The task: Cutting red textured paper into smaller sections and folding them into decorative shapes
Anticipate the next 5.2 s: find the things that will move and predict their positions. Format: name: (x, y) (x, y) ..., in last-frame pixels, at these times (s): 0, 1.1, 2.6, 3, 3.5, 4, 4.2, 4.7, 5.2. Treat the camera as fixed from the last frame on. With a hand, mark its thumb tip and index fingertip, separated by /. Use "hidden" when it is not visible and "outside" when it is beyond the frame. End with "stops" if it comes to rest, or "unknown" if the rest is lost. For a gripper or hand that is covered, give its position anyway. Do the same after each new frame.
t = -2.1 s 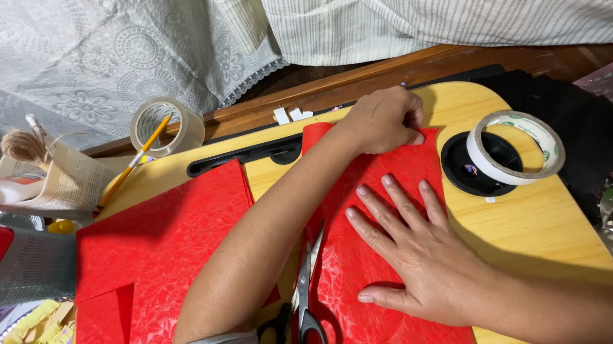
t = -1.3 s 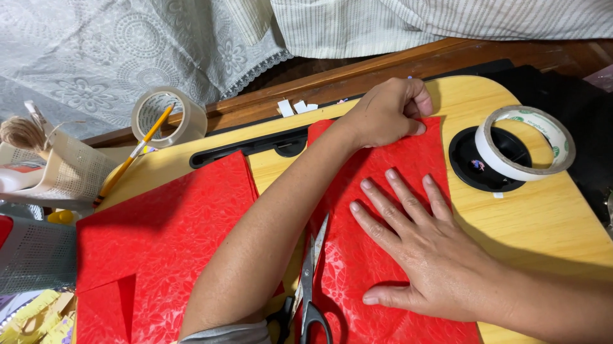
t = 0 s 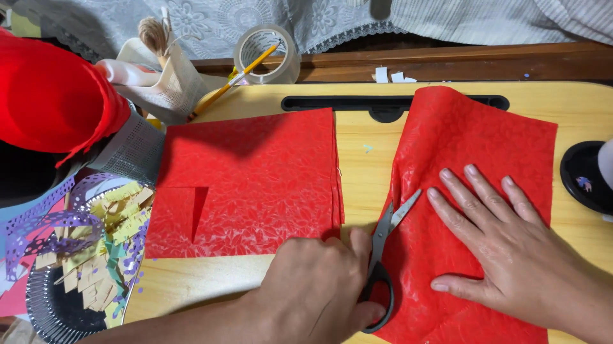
black-handled scissors: (377, 250) (369, 268) (385, 232) (388, 237) (388, 238) (389, 220) (390, 222) (387, 209) (387, 200)
red textured paper, folded sheet: (466, 215) (466, 210) (466, 196) (467, 191) (468, 190) (467, 192) stops
left hand: (383, 312)/(349, 250) (359, 298)/(379, 278) (386, 264)/(415, 266) (387, 275)/(412, 266) (388, 280)/(413, 262) (391, 248)/(410, 256) (391, 257)/(410, 256) (386, 230)/(394, 243) (390, 217)/(409, 234)
right hand: (433, 288)/(429, 193) (434, 301)/(431, 194) (451, 309)/(434, 192) (458, 259)/(436, 190) (438, 297)/(437, 192) (464, 266)/(434, 191) (445, 295)/(439, 193) (448, 293)/(436, 194) (452, 293)/(436, 193)

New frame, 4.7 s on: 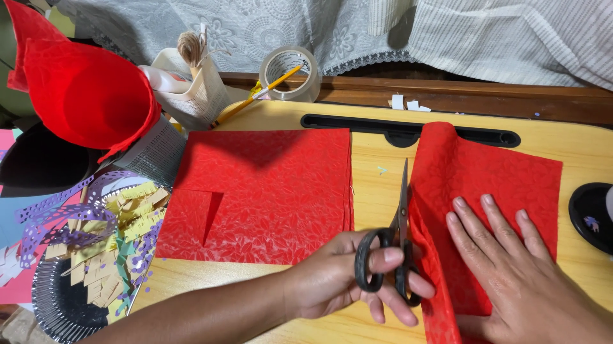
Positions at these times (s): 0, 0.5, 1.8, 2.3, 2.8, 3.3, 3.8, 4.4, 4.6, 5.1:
black-handled scissors: (399, 232) (402, 221) (410, 210) (412, 215) (417, 196) (411, 185) (411, 190) (412, 172) stops
left hand: (399, 253)/(405, 266) (404, 240)/(421, 258) (413, 237)/(433, 241) (417, 246)/(429, 246) (420, 209)/(430, 236) (416, 201)/(432, 226) (420, 220)/(432, 225) (419, 190)/(428, 208) (421, 197)/(433, 209) (418, 195)/(431, 208)
right hand: (454, 323)/(450, 221) (459, 322)/(451, 221) (457, 319)/(452, 223) (450, 333)/(452, 226) (450, 333)/(450, 226) (453, 324)/(443, 228) (447, 333)/(449, 223) (449, 322)/(447, 224) (455, 314)/(449, 225) (443, 337)/(450, 227)

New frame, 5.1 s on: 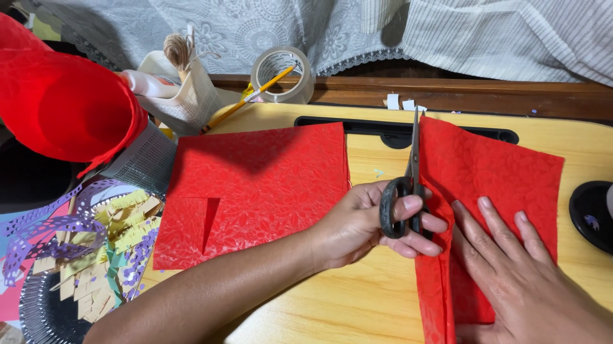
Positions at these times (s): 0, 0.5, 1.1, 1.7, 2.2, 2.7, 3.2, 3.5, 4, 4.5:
black-handled scissors: (411, 177) (414, 174) (417, 176) (425, 163) (395, 130) (289, 163) (311, 145) (280, 179) stops
red textured paper, folded sheet: (487, 227) (487, 229) (483, 231) (489, 232) (473, 233) (470, 245) (461, 276) (459, 260) (457, 221) (461, 207)
left hand: (416, 200)/(429, 213) (419, 197)/(427, 207) (417, 204)/(433, 203) (425, 175)/(448, 194) (407, 167)/(411, 154) (264, 179)/(262, 186) (319, 208)/(317, 182) (399, 239)/(447, 205) (374, 205)/(403, 197) (373, 205)/(412, 197)
right hand: outside/(449, 232) (446, 342)/(447, 233) outside/(452, 229) (447, 343)/(449, 235) (444, 343)/(452, 229) (440, 338)/(447, 228) (456, 294)/(439, 235) (482, 278)/(461, 228) (490, 267)/(497, 191) (551, 220)/(591, 134)

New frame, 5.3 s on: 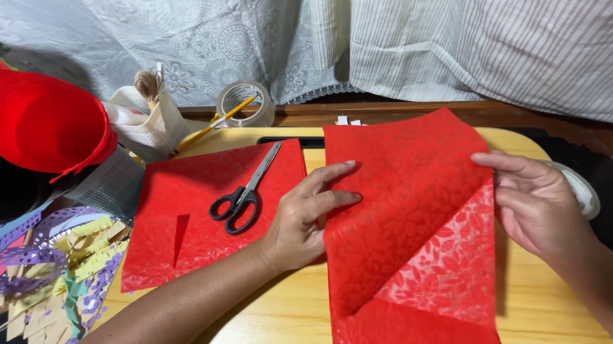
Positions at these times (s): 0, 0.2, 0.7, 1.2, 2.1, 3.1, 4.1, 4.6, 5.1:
red textured paper, folded sheet: (412, 208) (415, 211) (409, 198) (395, 147) (389, 151) (390, 174) (383, 176) (383, 177) (380, 173)
left hand: (357, 221)/(359, 198) (355, 217)/(360, 201) (343, 208)/(351, 200) (327, 171)/(307, 131) (335, 127)/(340, 127) (321, 132)/(323, 121) (317, 134)/(321, 120) (311, 132)/(317, 123) (314, 133)/(312, 110)
right hand: (486, 196)/(481, 159) (464, 207)/(467, 157) (462, 205)/(463, 197) (443, 202)/(457, 144) (424, 175)/(426, 151) (448, 169)/(444, 179) (441, 167)/(459, 199) stops

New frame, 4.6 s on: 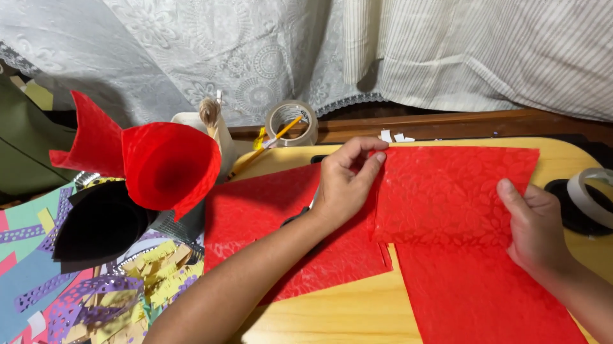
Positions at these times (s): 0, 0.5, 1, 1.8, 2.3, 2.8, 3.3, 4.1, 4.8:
red textured paper, folded sheet: (451, 196) (446, 192) (447, 194) (464, 197) (465, 201) (460, 149) (478, 207) (465, 232) (470, 235)
red textured paper, long strip: (479, 285) (479, 285) (479, 285) (479, 285) (479, 285) (479, 285) (476, 284) (333, 260) (338, 248)
left hand: (380, 156)/(386, 148) (382, 156)/(378, 134) (379, 154)/(382, 152) (393, 154)/(392, 152) (392, 151)/(394, 155) (437, 197)/(452, 192) (400, 172)/(374, 150) (302, 169)/(308, 171) (496, 265)/(497, 212)
right hand: (503, 183)/(529, 216) (500, 183)/(530, 212) (500, 190)/(531, 221) (527, 188)/(545, 149) (533, 192)/(549, 159) (540, 135)/(536, 143) (548, 178)/(543, 181) (530, 212)/(527, 209) (530, 199)/(512, 194)

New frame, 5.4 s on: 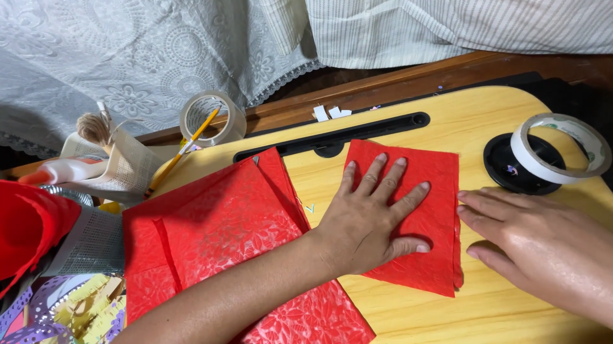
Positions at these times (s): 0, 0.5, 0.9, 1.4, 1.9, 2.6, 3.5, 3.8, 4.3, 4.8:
left hand: (430, 248)/(429, 183) (437, 250)/(435, 185) (435, 251)/(435, 185) (435, 250)/(434, 184) (436, 249)/(435, 177) (392, 253)/(394, 188) (395, 251)/(395, 188) (358, 181)/(336, 139) (398, 205)/(388, 149) (395, 231)/(365, 162)
right hand: (474, 252)/(462, 211) (476, 256)/(464, 218) (482, 222)/(465, 198) (444, 259)/(439, 178) (447, 276)/(441, 179) (450, 269)/(441, 176) (384, 270)/(387, 182) (380, 269)/(386, 182) (382, 271)/(381, 188) (381, 269)/(384, 187)

